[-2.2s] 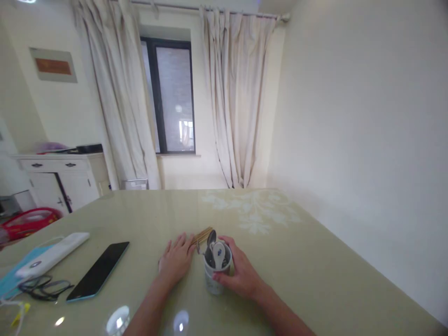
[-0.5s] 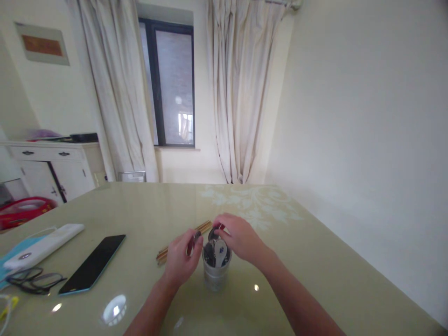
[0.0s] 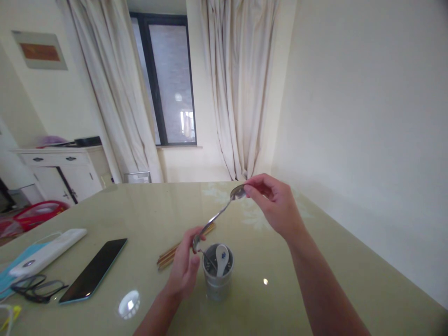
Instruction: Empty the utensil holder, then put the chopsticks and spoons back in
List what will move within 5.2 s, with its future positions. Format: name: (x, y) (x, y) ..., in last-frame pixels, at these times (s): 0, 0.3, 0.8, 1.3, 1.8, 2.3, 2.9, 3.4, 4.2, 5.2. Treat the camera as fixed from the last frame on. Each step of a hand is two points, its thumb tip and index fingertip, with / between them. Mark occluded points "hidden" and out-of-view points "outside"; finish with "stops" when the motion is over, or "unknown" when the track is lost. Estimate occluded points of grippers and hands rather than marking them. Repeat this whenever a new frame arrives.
oval metal spoon: (223, 209) (207, 216) (190, 217) (180, 229) stops
round metal spoon: (202, 251) (202, 252) (202, 252) (202, 252) (202, 248) (226, 216) (207, 222) (192, 226) stops
white ceramic spoon: (222, 259) (222, 259) (222, 259) (222, 259) (222, 259) (222, 259) (222, 259) (222, 259) (223, 257) (194, 224)
left hand: (196, 254)/(201, 231) (185, 229)/(181, 218) (178, 226)/(180, 227) (166, 234)/(168, 236) (169, 234)/(171, 238) (169, 224)/(174, 221) (195, 236)/(199, 228) (177, 234)/(180, 233) (178, 236)/(183, 238) (182, 227)/(190, 223)
right hand: (245, 186)/(244, 187) (226, 201)/(224, 201) (219, 205)/(218, 201) (196, 245)/(191, 232) (199, 237)/(197, 240) (238, 194)/(235, 192) (220, 213)/(214, 210) (214, 229)/(217, 217) (228, 242)/(221, 251) (219, 216)/(213, 206)

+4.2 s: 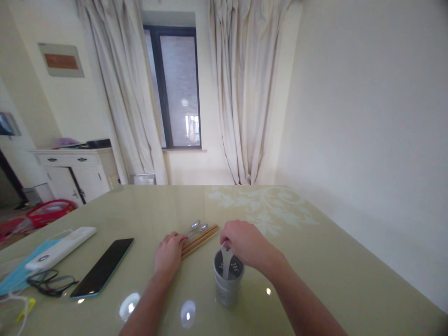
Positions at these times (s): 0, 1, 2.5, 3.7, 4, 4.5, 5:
gray utensil holder cup: (228, 280) (228, 280) (228, 280) (231, 256) stops
white ceramic spoon: (227, 259) (196, 227) (180, 229) stops
left hand: (182, 238)/(187, 240) (187, 228)/(194, 224) (170, 232)/(170, 234) (198, 247)/(199, 249) (200, 247)/(201, 251) (203, 238)/(206, 232) (195, 237)/(202, 235)
right hand: (231, 245)/(225, 253) (224, 219)/(218, 209) (246, 239)/(232, 234) (224, 283)/(226, 245) (238, 259)/(228, 239) (237, 234)/(230, 234) (220, 210)/(219, 214)

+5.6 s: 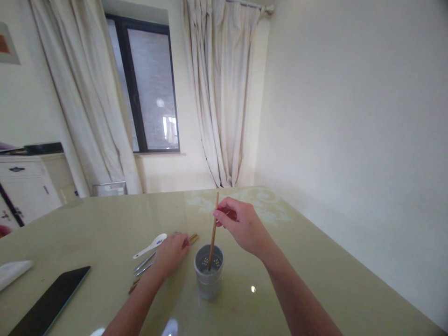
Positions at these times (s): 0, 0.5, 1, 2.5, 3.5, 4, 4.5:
wooden chopstick: (214, 233) (210, 242) (212, 243) (208, 239) stops
wooden chopstick: hidden hidden hidden (183, 237) (197, 231) (200, 240) (200, 243)
left hand: (185, 245)/(188, 249) (181, 251)/(182, 251) (181, 254)/(182, 253) (185, 235)/(184, 238) (200, 221)/(196, 218) (204, 236)/(207, 226) (204, 238)/(202, 242)
right hand: (212, 210)/(215, 216) (206, 223)/(211, 233) (213, 210)/(209, 228) (225, 195)/(228, 202) (214, 217)/(215, 228) unknown

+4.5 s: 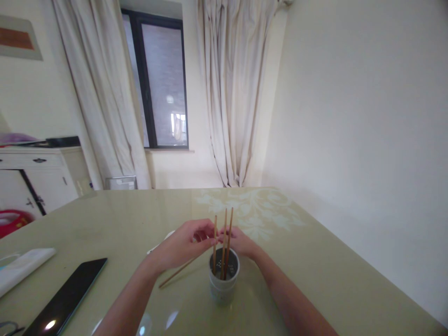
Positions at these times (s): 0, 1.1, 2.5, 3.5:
wooden chopstick: hidden hidden (202, 211) (216, 240)
wooden chopstick: hidden hidden (190, 248) (284, 215)
left hand: (220, 240)/(216, 244) (185, 244)/(188, 249) (204, 211)/(201, 213) (220, 232)/(215, 241)

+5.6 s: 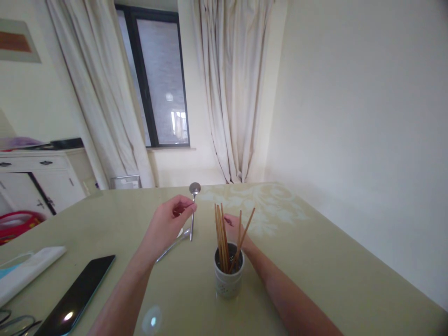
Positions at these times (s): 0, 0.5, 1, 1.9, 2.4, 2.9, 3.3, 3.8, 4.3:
oval metal spoon: (174, 245) hidden hidden (231, 225) (238, 250) stops
round metal spoon: (193, 209) (213, 215) (214, 227) (215, 238) stops
white ceramic spoon: hidden hidden (158, 247) (158, 247) (174, 231) (183, 209) (222, 228) (222, 260) (228, 263)
left hand: (197, 205)/(194, 208) (217, 211)/(206, 184) (218, 213)/(216, 215) (218, 229)/(216, 230) (173, 233)/(174, 228) (187, 211)/(184, 203) (226, 231)/(221, 210) (218, 206)/(216, 203) (223, 210)/(223, 207)

